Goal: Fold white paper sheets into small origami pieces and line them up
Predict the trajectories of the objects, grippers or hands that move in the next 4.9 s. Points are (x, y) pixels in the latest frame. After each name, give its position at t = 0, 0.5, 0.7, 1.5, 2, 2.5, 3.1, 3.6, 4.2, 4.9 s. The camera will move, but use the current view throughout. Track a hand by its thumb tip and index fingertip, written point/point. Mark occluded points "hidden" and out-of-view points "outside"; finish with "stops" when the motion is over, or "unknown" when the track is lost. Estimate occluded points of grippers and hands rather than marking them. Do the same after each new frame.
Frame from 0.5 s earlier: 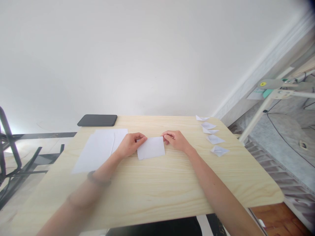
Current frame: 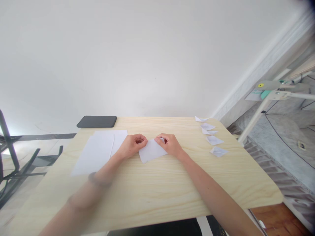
left hand: (147, 141)/(146, 144) (144, 136)/(146, 141) (143, 135)/(148, 142) (148, 144)/(151, 139) (145, 143)/(149, 137) (145, 143)/(151, 137) (147, 140)/(147, 140) (148, 141)/(147, 142) (152, 144)/(153, 147) (151, 145)/(151, 148)
right hand: (158, 139)/(156, 142) (162, 137)/(160, 140) (159, 139)/(156, 142) (159, 140)/(157, 138) (160, 143)/(152, 140) (161, 145)/(151, 142) (161, 144)/(157, 146) (156, 143)/(156, 141) (156, 145)/(156, 148) (160, 147)/(163, 151)

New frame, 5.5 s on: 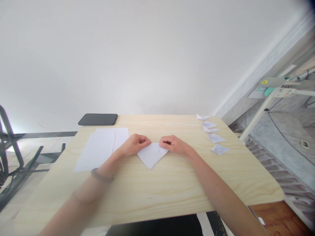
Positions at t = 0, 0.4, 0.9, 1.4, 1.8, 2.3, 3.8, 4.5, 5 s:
folded white paper sheet: (152, 153) (153, 152) (155, 146) (155, 143) (154, 137) (155, 133) stops
left hand: (151, 142)/(151, 148) (150, 142)/(150, 147) (150, 140)/(153, 138) (148, 141)/(153, 140) (147, 140)/(150, 138) (150, 144)/(153, 139) (151, 147)/(157, 141) stops
right hand: (162, 145)/(166, 149) (166, 144)/(169, 148) (163, 138)/(162, 138) (166, 138)/(161, 131) (158, 149)/(154, 143) (159, 138)/(159, 140) (161, 137)/(163, 139) (159, 140)/(163, 134) (169, 137)/(167, 132)

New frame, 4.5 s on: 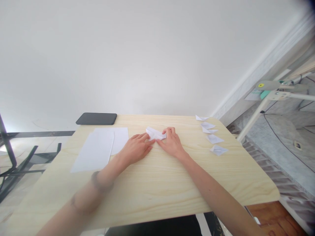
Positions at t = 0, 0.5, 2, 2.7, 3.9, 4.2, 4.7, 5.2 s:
left hand: (151, 147)/(157, 141) (152, 147)/(156, 142) (151, 149)/(156, 145) (151, 148)/(156, 146) (152, 148)/(157, 146) (152, 148)/(157, 146) (151, 148)/(157, 147) (151, 143)/(150, 132)
right hand: (159, 140)/(163, 134) (168, 137)/(167, 132) (161, 142)/(163, 137) (159, 143)/(163, 137) (160, 143)/(163, 135) (169, 139)/(165, 132) (169, 136)/(166, 132) (157, 144)/(158, 132)

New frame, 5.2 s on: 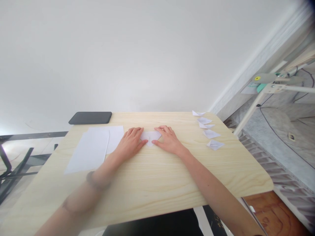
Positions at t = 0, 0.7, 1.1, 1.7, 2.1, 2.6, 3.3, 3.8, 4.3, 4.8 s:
left hand: (146, 141)/(146, 130) (146, 141)/(144, 133) (147, 141)/(146, 131) (146, 141)/(148, 132) (147, 141)/(147, 132) (146, 141)/(147, 131) (146, 141)/(146, 132) (146, 142)/(147, 133) (147, 142)/(149, 138) (147, 142)/(149, 139)
right hand: (154, 142)/(154, 129) (153, 144)/(154, 133) (153, 144)/(152, 131) (153, 143)/(155, 129) (153, 143)/(156, 128) (154, 142)/(156, 129) (154, 142)/(155, 132) (154, 143)/(154, 135) (154, 141)/(155, 139) (155, 140)/(155, 141)

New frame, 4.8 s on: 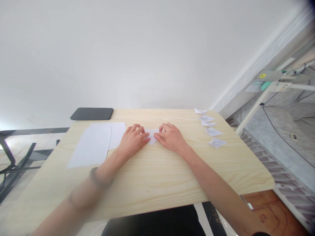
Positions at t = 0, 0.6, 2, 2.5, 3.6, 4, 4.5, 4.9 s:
left hand: (149, 139)/(150, 136) (146, 135)/(143, 136) (151, 135)/(147, 128) (152, 139)/(149, 129) (150, 135)/(149, 127) (148, 132)/(149, 131) (148, 131)/(148, 129) (151, 136)/(149, 137)
right hand: (156, 137)/(156, 138) (157, 134)/(157, 134) (156, 137)/(156, 130) (156, 138)/(155, 132) (157, 135)/(156, 128) (160, 136)/(156, 123) (161, 135)/(156, 127) (156, 137)/(157, 140)

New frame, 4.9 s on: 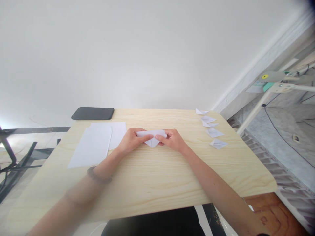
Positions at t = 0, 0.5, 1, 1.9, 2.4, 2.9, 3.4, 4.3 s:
folded white paper sheet: (152, 137) (152, 139) (154, 137) (150, 141) (149, 144) (156, 137) (155, 138) (150, 138)
left hand: (152, 136)/(150, 138) (149, 138)/(150, 140) (148, 137)/(145, 142) (151, 139)/(151, 137) (151, 140)/(150, 142) (146, 137)/(147, 139) (147, 137)/(147, 133) (149, 136)/(148, 132)
right hand: (157, 137)/(158, 141) (161, 138)/(157, 142) (166, 136)/(163, 140) (156, 138)/(157, 139) (155, 141)/(158, 145) (165, 134)/(163, 139) (162, 137)/(161, 142) (156, 137)/(155, 140)

